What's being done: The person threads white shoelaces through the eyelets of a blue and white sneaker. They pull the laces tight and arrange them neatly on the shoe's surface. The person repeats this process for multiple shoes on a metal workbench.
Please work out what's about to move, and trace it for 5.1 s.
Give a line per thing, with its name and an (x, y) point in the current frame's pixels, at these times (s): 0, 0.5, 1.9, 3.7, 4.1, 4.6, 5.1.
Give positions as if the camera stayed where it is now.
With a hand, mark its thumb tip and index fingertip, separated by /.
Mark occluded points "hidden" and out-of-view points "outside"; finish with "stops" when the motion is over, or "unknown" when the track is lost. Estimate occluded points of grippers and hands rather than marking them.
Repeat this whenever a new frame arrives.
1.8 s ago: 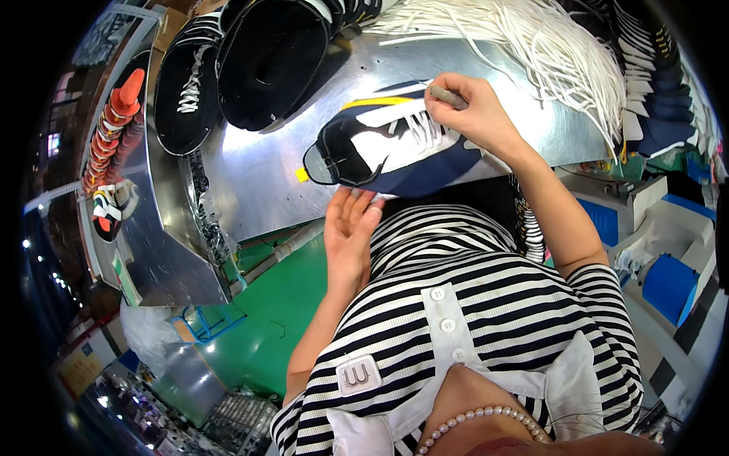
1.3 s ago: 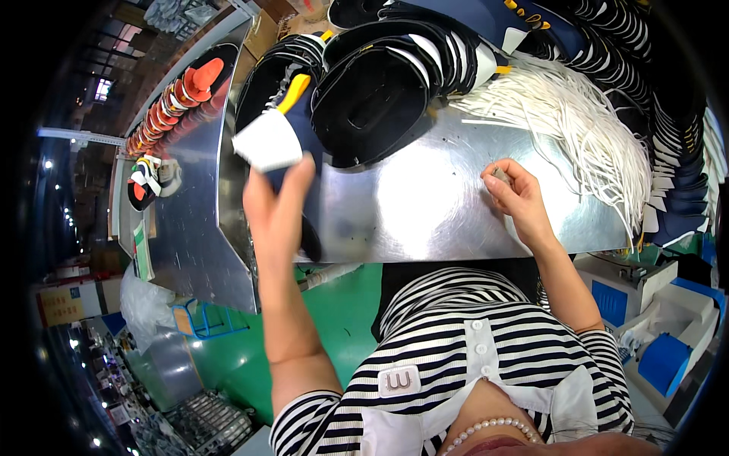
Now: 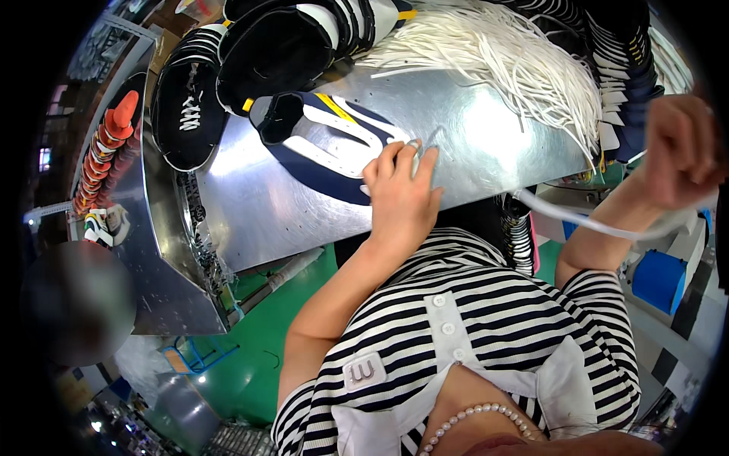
navy and white sneaker upper: (333, 146) (352, 180) (360, 162) (364, 134) (310, 88) (364, 147) (363, 156)
white shoelace: (587, 222) (419, 192) (418, 180) (420, 163) (423, 138) (414, 151) (412, 150)
lacing awl with gray handle: hidden (408, 139) (439, 159) hidden (504, 238) (437, 111) (440, 93)
left hand: (438, 191)/(436, 152) (345, 137)/(347, 170) (396, 149)/(395, 145) (381, 165)/(372, 149) (344, 121)/(330, 107) (392, 164)/(375, 144) (396, 141)/(387, 145)

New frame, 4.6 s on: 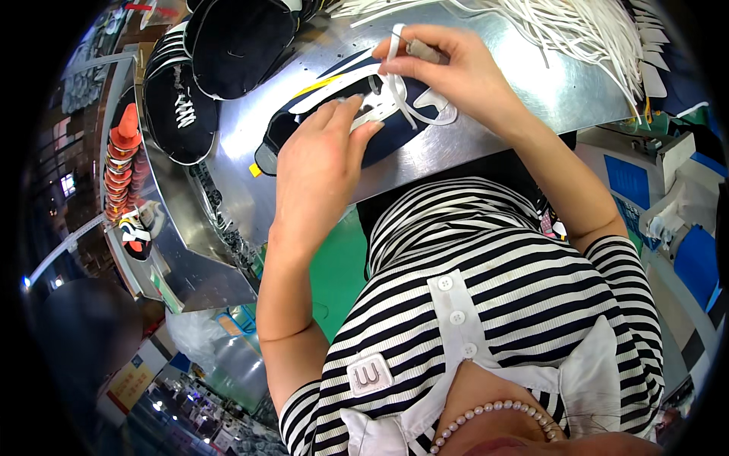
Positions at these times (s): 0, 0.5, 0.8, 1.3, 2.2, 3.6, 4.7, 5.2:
navy and white sneaker upper: (359, 105) (366, 110) (361, 108) (362, 110) (359, 101) (366, 97) (383, 96) (389, 102)
white shoelace: (404, 105) (404, 103) (399, 97) (395, 93) (426, 181) (338, 108) (417, 74) (421, 88)
lacing awl with gray handle: (424, 51) (426, 29) (415, 29) (448, 105) hidden (483, 61) (438, 50) (434, 76)
left hand: (380, 125)/(358, 105) (385, 94)/(379, 100) (401, 104)/(385, 106) (389, 96)/(377, 103) (383, 147)/(394, 129) (226, 139)/(223, 132) (370, 63)/(389, 90) (405, 79)/(397, 76)
right hand: (387, 67)/(381, 61) (389, 42)/(396, 41) (383, 41)/(386, 35) (427, 108)/(432, 107) (473, 26)/(457, 20) (449, 73)/(457, 56) (410, 57)/(409, 40) (414, 85)/(419, 55)

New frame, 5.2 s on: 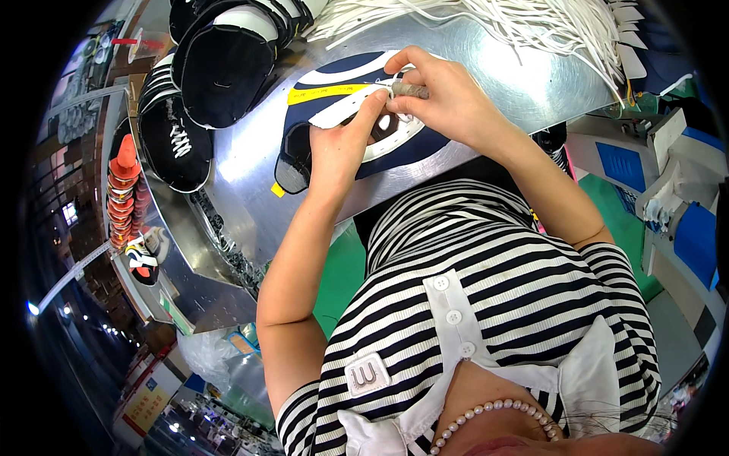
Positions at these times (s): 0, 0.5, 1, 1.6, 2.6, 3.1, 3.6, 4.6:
navy and white sneaker upper: (370, 120) (375, 117) (368, 119) (372, 130) (362, 133) (365, 132) (356, 125) (363, 134)
white shoelace: (399, 103) (403, 106) (406, 117) (401, 93) (361, 117) (374, 119) (374, 115) (400, 137)
lacing awl with gray handle: (410, 90) (434, 93) hidden hidden (390, 77) (401, 106) (415, 142) (463, 120)
left hand: (382, 96)/(376, 93) (381, 101)/(380, 103) (367, 105)/(380, 119) (231, 198)/(245, 167) (277, 172)/(280, 155) (301, 186)/(286, 171) (369, 143)/(350, 137) (385, 163)/(369, 154)
right hand: (392, 100)/(394, 71) (410, 95)/(412, 97) (418, 60)/(414, 58) (391, 53)/(397, 55) (375, 93)/(373, 78) (374, 69)/(374, 68) (405, 145)/(405, 129) (435, 130)/(438, 115)

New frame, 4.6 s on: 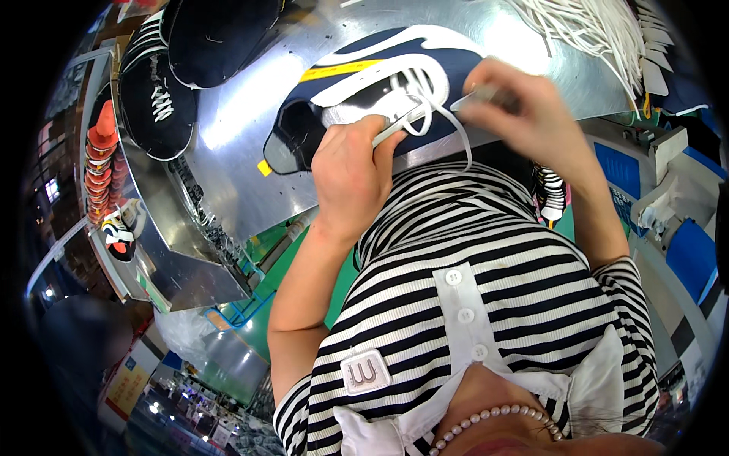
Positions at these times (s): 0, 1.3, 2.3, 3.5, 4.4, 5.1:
navy and white sneaker upper: (376, 97) (358, 118) (373, 91) (357, 53) (369, 69) (369, 76)
white shoelace: (419, 105) (406, 117) (397, 86) (411, 91) (402, 57) (401, 66)
lacing awl with gray handle: (492, 97) (390, 65) (453, 60) (458, 179) (454, 90) hidden
left hand: (396, 133)/(382, 120) (371, 101)/(343, 88) (353, 88)/(330, 67) (376, 96)/(372, 70) (402, 85)/(376, 78) (406, 105)/(388, 95)
right hand: (460, 103)/(464, 88) (384, 79)/(379, 65) (429, 66)/(438, 52) (436, 183)/(433, 177) (437, 86)/(440, 78) (414, 90)/(422, 83)

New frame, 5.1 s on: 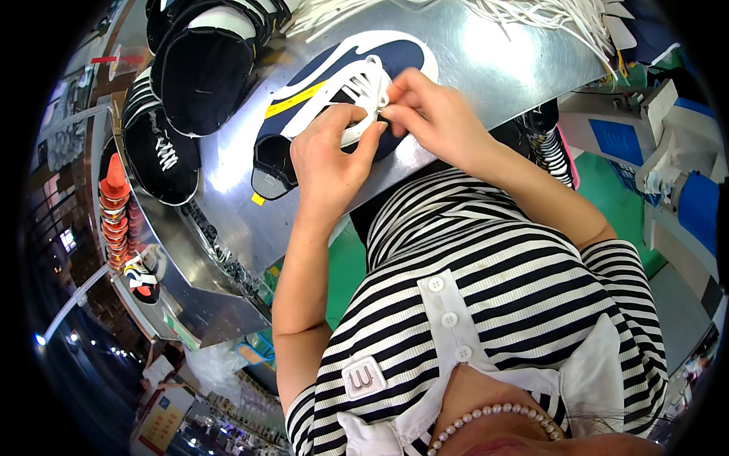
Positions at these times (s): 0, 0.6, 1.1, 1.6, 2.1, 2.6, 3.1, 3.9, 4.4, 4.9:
navy and white sneaker upper: (342, 105) (341, 117) (354, 120) (338, 130) (341, 129) (341, 129) (335, 127) (340, 112) (346, 126) (340, 111)
white shoelace: (369, 89) (370, 130) (385, 110) (365, 117) (382, 121) (379, 119) (366, 122) (350, 120) (374, 119) (366, 89)
lacing awl with gray handle: hidden hidden hidden (372, 39) (376, 76) (403, 89) (395, 94) (383, 104) (443, 110) (417, 101)
left hand: (380, 125)/(363, 119) (367, 139)/(361, 137) (385, 144)/(372, 135) (305, 109)/(314, 96) (363, 110)/(326, 99) (357, 114)/(325, 96) (339, 125)/(308, 103) (330, 113)/(317, 89) (347, 160)/(305, 131) (354, 133)/(334, 124)
right hand: (385, 109)/(393, 100) (386, 123)/(370, 105) outside (356, 86)/(354, 84) (353, 94)/(349, 82) (379, 99)/(385, 93) (386, 80)/(387, 65) (369, 137)/(357, 129) (426, 126)/(408, 120) (392, 110)/(397, 105)

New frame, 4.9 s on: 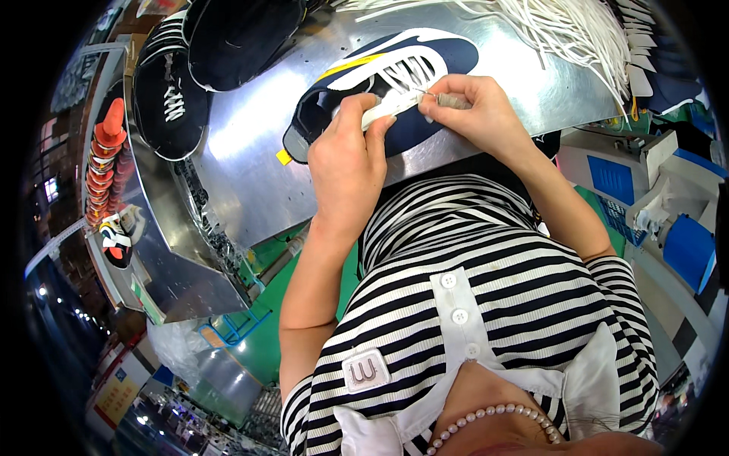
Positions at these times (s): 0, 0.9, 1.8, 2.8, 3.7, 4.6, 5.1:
navy and white sneaker upper: (382, 91) (375, 89) (390, 107) (158, 157) (154, 95) stops
navy and white sneaker upper: (243, 40) (243, 40) (243, 40) (243, 40) (214, 33) (373, 114) (339, 82)
white shoelace: (408, 78) (400, 73) (425, 100) hidden hidden (171, 94) (171, 94)
white shoelace: hidden hidden hidden (385, 14) (428, 50) (442, 45) (394, 65)
lacing awl with gray handle: (451, 101) (437, 110) (437, 64) hidden (471, 40) (448, 65) (430, 76)
left hand: (390, 116)/(371, 103) (396, 113)/(374, 102) (413, 145)/(404, 134) (186, 118)/(175, 111) (154, 133)/(145, 137) (388, 66)/(397, 102) (369, 70)/(386, 67)
right hand: (426, 104)/(429, 101) (419, 113)/(419, 102) (428, 68)/(429, 59) (409, 25)/(402, 13) (442, 51)/(441, 50) (424, 67)/(418, 65) (399, 81)/(397, 87)

